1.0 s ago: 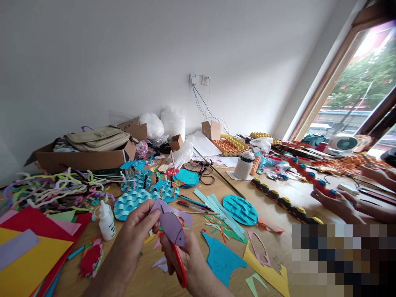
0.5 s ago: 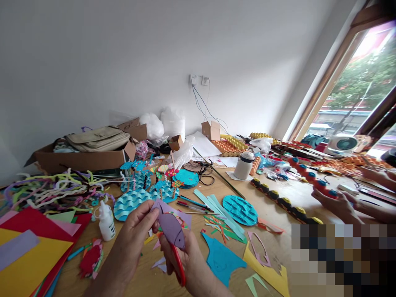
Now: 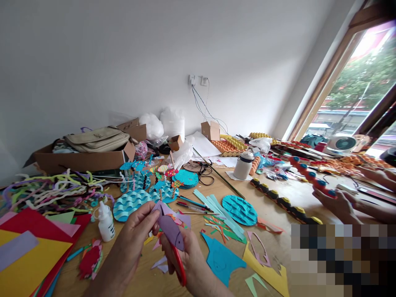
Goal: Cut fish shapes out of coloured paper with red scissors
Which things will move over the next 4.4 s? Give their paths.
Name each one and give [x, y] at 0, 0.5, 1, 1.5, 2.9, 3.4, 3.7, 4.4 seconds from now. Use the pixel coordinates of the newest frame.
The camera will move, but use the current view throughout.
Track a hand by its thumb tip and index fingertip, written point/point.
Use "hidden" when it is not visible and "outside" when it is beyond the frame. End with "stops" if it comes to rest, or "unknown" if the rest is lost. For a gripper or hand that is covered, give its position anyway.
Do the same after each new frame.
red scissors: [177, 258] [179, 262] [180, 263] [180, 257] [173, 215] [192, 202] [195, 204] [192, 193]
purple paper fish: [170, 228] [172, 233] [172, 234] [171, 233] [158, 260] [161, 224] [161, 216] [155, 217]
left hand: [162, 211]/[160, 220] [164, 212]/[160, 223] [166, 212]/[161, 226] [168, 214]/[165, 223] [167, 227]/[157, 235] [170, 233]/[162, 234] [165, 219]/[159, 220] [158, 217]/[149, 222]
right hand: [154, 236]/[159, 253] [157, 238]/[154, 245] [164, 242]/[156, 241] [162, 232]/[158, 242] [165, 228]/[167, 219] [175, 212]/[181, 203] [178, 214]/[184, 207] [179, 205]/[184, 198]

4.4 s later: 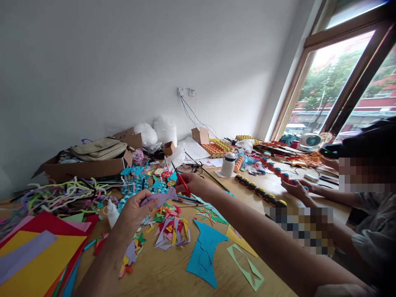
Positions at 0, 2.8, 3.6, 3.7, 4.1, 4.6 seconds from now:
red scissors: [182, 182] [167, 215] [169, 215] [169, 215] stops
purple paper fish: [157, 200] [141, 197] [143, 198] stops
left hand: [159, 199]/[153, 204] [157, 186]/[157, 190] [160, 188]/[159, 192] [159, 188]/[159, 192] [159, 188]/[158, 190] [159, 194]/[156, 193]
right hand: [173, 191]/[176, 187] [158, 209]/[162, 219] [159, 209]/[164, 219] [159, 210]/[165, 220] [162, 212]/[167, 222] [162, 213]/[168, 224]

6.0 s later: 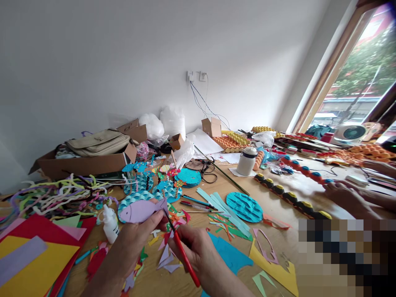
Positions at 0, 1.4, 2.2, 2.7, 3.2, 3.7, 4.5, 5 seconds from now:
red scissors: [180, 246] [182, 246] [182, 246] [183, 246] [183, 245] [185, 243] [189, 242] [192, 241]
purple paper fish: hidden [146, 208] [148, 209] [149, 201] [151, 203] [151, 206] [159, 233] [161, 235]
right hand: [168, 239]/[176, 254] [171, 241]/[179, 255] [172, 242]/[183, 254] [174, 241]/[182, 256] [172, 239]/[177, 256] [173, 240]/[182, 256] [177, 240]/[191, 255] [181, 238]/[192, 252]

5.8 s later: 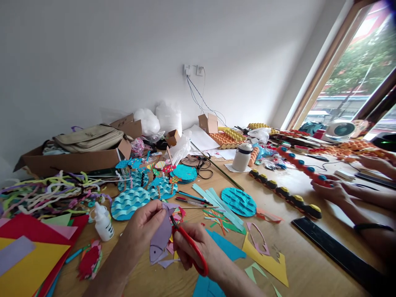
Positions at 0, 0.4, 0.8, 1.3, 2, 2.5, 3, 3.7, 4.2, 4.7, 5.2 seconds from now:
red scissors: [185, 239] [186, 239] [187, 240] [187, 239] [186, 243] [186, 244] [186, 248] [184, 250] [184, 249] [185, 250] [193, 231]
purple paper fish: [160, 238] [164, 237] [166, 238] [165, 239] [164, 240] [163, 242] [159, 245] [152, 248] [149, 250] [147, 252] [152, 241]
left hand: [170, 209]/[163, 221] [171, 210]/[166, 221] [172, 208]/[166, 222] [171, 210]/[166, 223] [172, 212]/[170, 222] [173, 214]/[168, 226] [169, 216]/[165, 228] [171, 221]/[168, 232] [169, 222]/[168, 233] [169, 226]/[167, 237] [169, 217]/[162, 224]
right hand: [171, 231]/[176, 252] [174, 231]/[174, 253] [175, 230]/[177, 253] [175, 232]/[176, 253] [174, 235]/[176, 253] [175, 235]/[178, 254] [171, 243]/[177, 256] [173, 248]/[182, 259] [171, 248]/[180, 259] [169, 248]/[181, 260] [180, 222]/[184, 237]

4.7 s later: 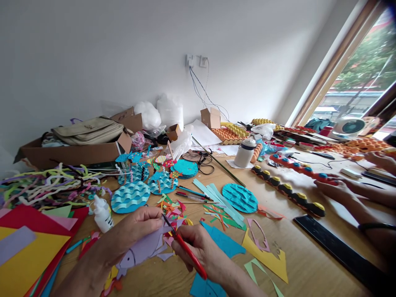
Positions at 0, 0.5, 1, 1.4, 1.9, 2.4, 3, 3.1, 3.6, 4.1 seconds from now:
red scissors: [184, 246] [193, 227] [183, 228] [184, 225] [182, 226] [179, 227] [197, 214] [205, 209] [176, 263] [176, 265]
purple paper fish: [144, 249] [149, 237] [164, 233] [165, 236] [129, 236] [117, 254] stops
left hand: [168, 222]/[166, 232] [168, 212]/[162, 219] [172, 214]/[167, 215] [164, 229]/[163, 223] [122, 224]/[123, 227] [102, 242]/[103, 246] [118, 247]/[123, 245] [131, 252]/[137, 252] [172, 278]/[180, 286] [173, 279]/[184, 286]
right hand: [168, 243]/[180, 256] [179, 218]/[184, 233] [167, 242]/[177, 226] [170, 235]/[176, 226] [170, 236]/[176, 229] [171, 239]/[174, 232] [184, 218]/[189, 215] [192, 213]/[196, 210] [178, 262]/[178, 263] [181, 265]/[178, 265]

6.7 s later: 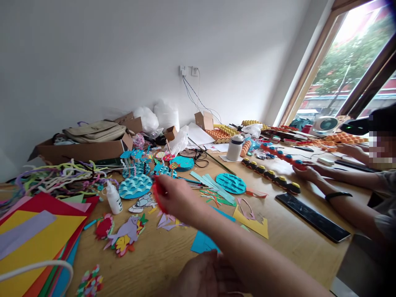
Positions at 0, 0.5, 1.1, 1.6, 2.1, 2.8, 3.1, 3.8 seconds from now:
red scissors: [158, 191] [209, 201] [207, 202] [207, 200] [200, 200] [209, 176] [219, 179] [226, 185]
small blue paper piece: [223, 216] [223, 216] [213, 222] [214, 220] [214, 221] [191, 193] [200, 192] [207, 196]
large blue paper with fish drawings: [204, 243] [204, 243] [204, 243] [204, 243] [204, 243] [204, 243] [207, 237] [213, 240]
left hand: [227, 262]/[244, 275] [207, 275]/[213, 258] [211, 284]/[212, 255] [211, 284]/[213, 256] [212, 285]/[212, 256] [171, 200]/[180, 201] [183, 248]/[193, 233] [196, 248]/[204, 236]
right hand: [157, 190]/[156, 187] [210, 205]/[211, 200] [211, 210]/[209, 203] [207, 205]/[207, 199] [199, 203]/[198, 198] [198, 178]/[202, 176] [210, 179]/[213, 178] [215, 185]/[219, 185]

